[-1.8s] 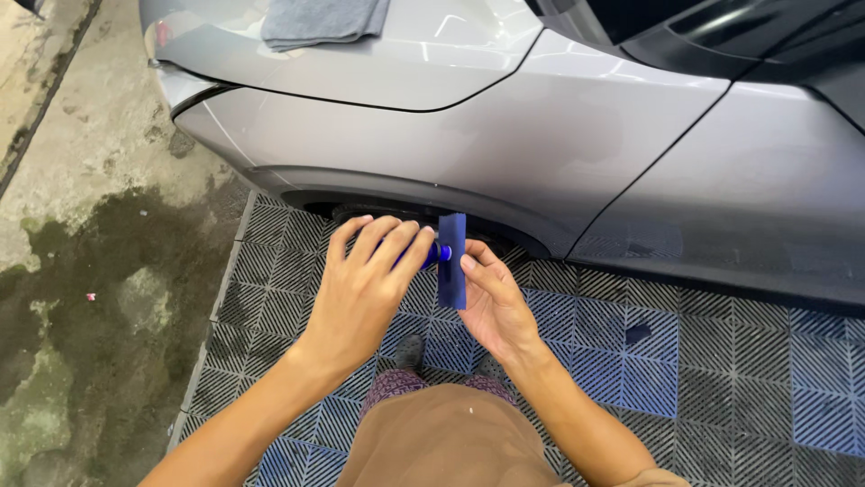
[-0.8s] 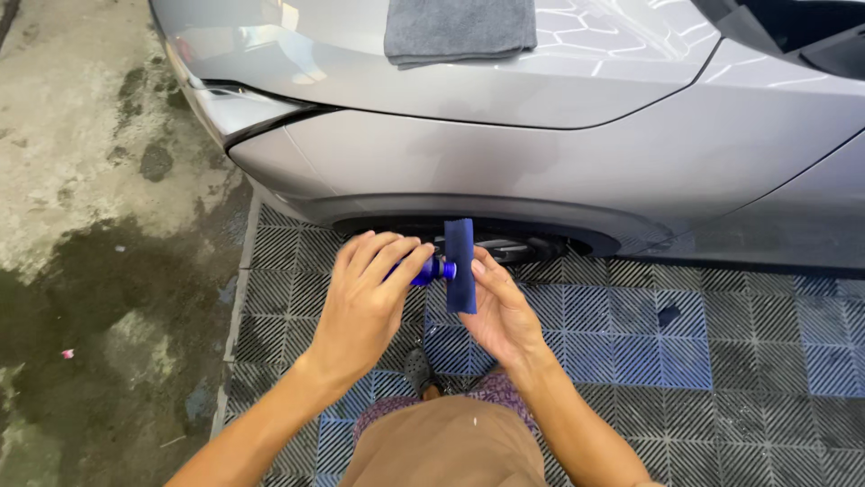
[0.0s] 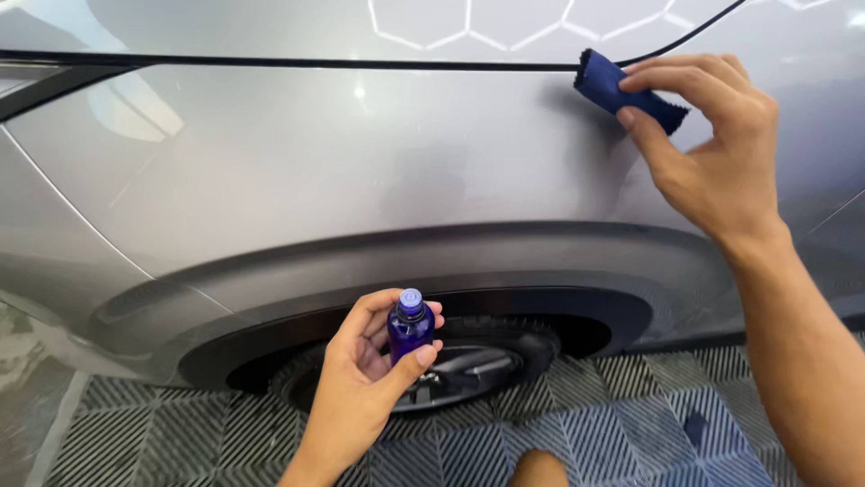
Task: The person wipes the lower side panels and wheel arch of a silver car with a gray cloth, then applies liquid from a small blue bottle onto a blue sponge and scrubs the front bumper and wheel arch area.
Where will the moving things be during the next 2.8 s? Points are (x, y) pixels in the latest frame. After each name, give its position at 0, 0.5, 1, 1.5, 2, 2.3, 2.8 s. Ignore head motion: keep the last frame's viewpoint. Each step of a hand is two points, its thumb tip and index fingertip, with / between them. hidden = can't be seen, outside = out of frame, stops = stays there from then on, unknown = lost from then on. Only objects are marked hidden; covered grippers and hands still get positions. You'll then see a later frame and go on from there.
small blue bottle: (411, 333) (385, 393) (291, 404) (277, 396) (287, 396) (292, 395) (333, 386)
dark blue applicator sponge: (629, 93) (549, 157) (179, 113) (235, 193) (293, 144) (366, 247) (464, 203)
left hand: (431, 348)/(417, 296) (404, 412)/(389, 361) (314, 415)/(293, 367) (295, 410)/(279, 366) (306, 409)/(291, 365) (311, 406)/(294, 362) (352, 400)/(335, 356)
right hand: (636, 116)/(634, 92) (553, 170)/(542, 158) (198, 123)/(176, 109) (270, 197)/(242, 197) (330, 165)/(306, 164) (387, 240)/(364, 237) (495, 200)/(470, 196)

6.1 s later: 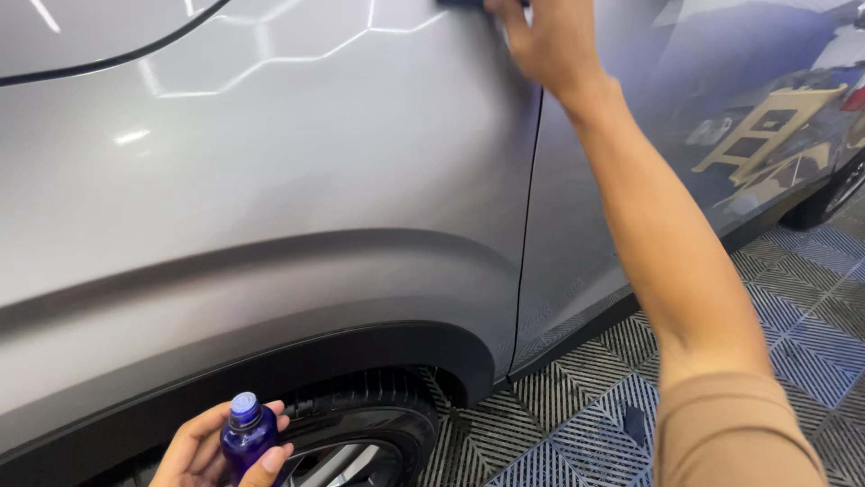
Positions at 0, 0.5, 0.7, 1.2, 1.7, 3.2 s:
small blue bottle: (250, 441) (290, 411) (290, 414) (249, 438) (230, 455) outside
dark blue applicator sponge: hidden (504, 188) outside (236, 59) (230, 46) (34, 105)
left hand: (276, 438)/(243, 405) (312, 413)/(284, 384) (315, 413)/(286, 385) (275, 434)/(240, 403) (257, 451)/(223, 419) outside

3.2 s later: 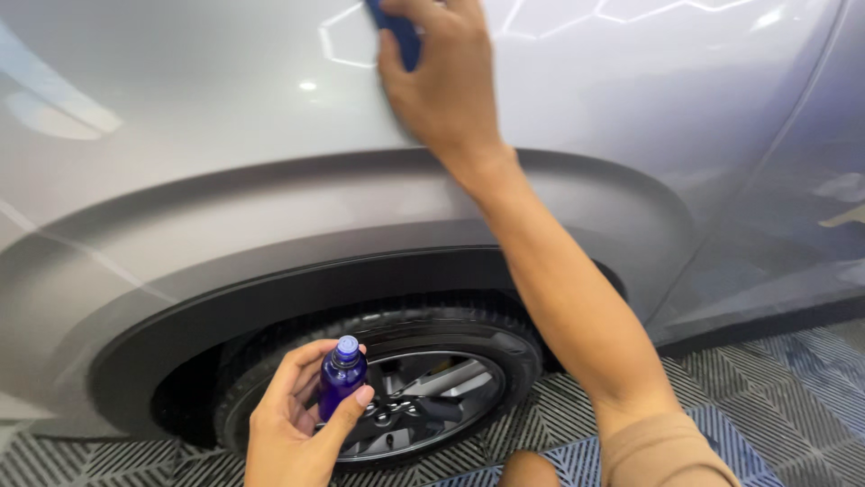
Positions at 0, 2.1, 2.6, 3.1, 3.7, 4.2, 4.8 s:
small blue bottle: (342, 380) (256, 408) (184, 438) (192, 428) (279, 398) (203, 431) (217, 436)
dark blue applicator sponge: (395, 23) (657, 85) (106, 173) (264, 26) (661, 25) (5, 105) (276, 170)
left hand: (367, 392)/(345, 346) (283, 416)/(259, 373) (212, 442)/(187, 401) (222, 436)/(194, 394) (304, 410)/(279, 368) (229, 433)/(205, 395) (243, 443)/(219, 401)
right hand: (390, 37)/(391, 9) (647, 106)/(650, 74) (144, 168)/(100, 165) (248, 21)/(262, 21) (664, 43)/(673, 20) (87, 128)/(21, 126) (308, 198)/(283, 183)

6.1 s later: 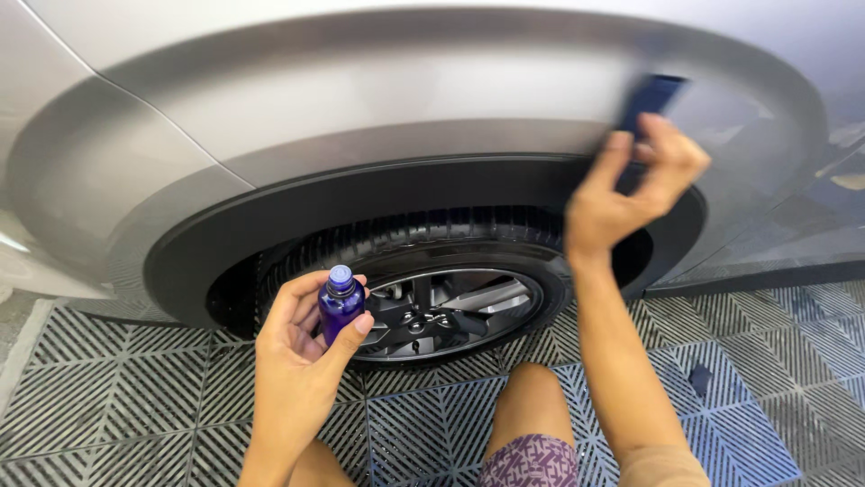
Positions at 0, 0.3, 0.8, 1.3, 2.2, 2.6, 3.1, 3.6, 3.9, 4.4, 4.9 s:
small blue bottle: (341, 307) (301, 319) (324, 304) (425, 297) (500, 305) (505, 305) (525, 306) (528, 299) (513, 300) (406, 308) (361, 305)
dark blue applicator sponge: (645, 122) (252, 141) (693, 90) (583, 80) (644, 147) (764, 215) (669, 297) (763, 219) (757, 127) (372, 45) (345, 155)
left hand: (367, 320)/(344, 277) (330, 332)/(300, 291) (346, 318)/(323, 278) (442, 308)/(423, 270) (515, 315)/(498, 277) (519, 314)/(503, 277) (536, 314)/(521, 281) (539, 313)/(525, 278) (527, 314)/(508, 275) (433, 317)/(403, 278) (385, 313)/(357, 277)
right hand: (609, 134)/(629, 122) (290, 172)/(260, 144) (666, 123)/(690, 100) (589, 128)/(604, 101) (645, 176)/(661, 161) (741, 221)/(765, 215) (663, 293)/(676, 297) (746, 225)/(764, 220) (732, 136)/(760, 120) (394, 83)/(368, 49) (368, 186)/(341, 166)

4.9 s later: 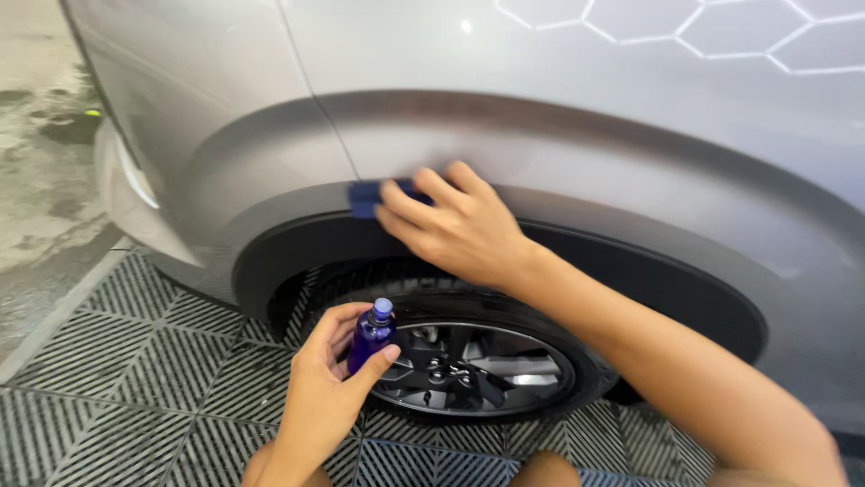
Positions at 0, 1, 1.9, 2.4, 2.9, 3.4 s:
small blue bottle: (373, 340) (386, 336) (389, 326) (333, 328) (365, 330) (358, 334)
dark blue applicator sponge: (389, 198) (422, 110) (427, 54) (720, 83) outside (278, 15)
left hand: (394, 352)/(376, 312) (405, 350)/(387, 307) (412, 339)/(393, 298) (356, 338)/(335, 298) (384, 344)/(368, 304) (378, 350)/(362, 308)
right hand: (404, 230)/(384, 207) (447, 150)/(436, 123) (452, 89)/(425, 62) unknown

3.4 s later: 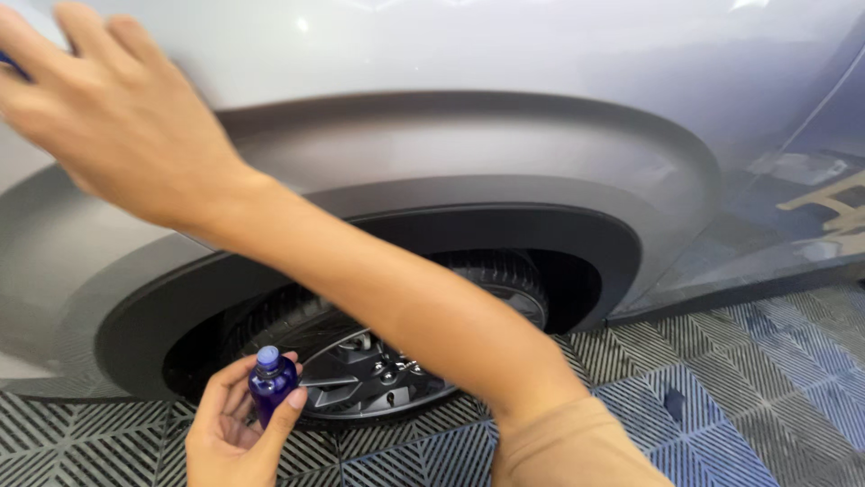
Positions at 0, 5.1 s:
small blue bottle: (273, 387) (481, 338)
left hand: (300, 395)/(270, 358) (498, 341)/(473, 308)

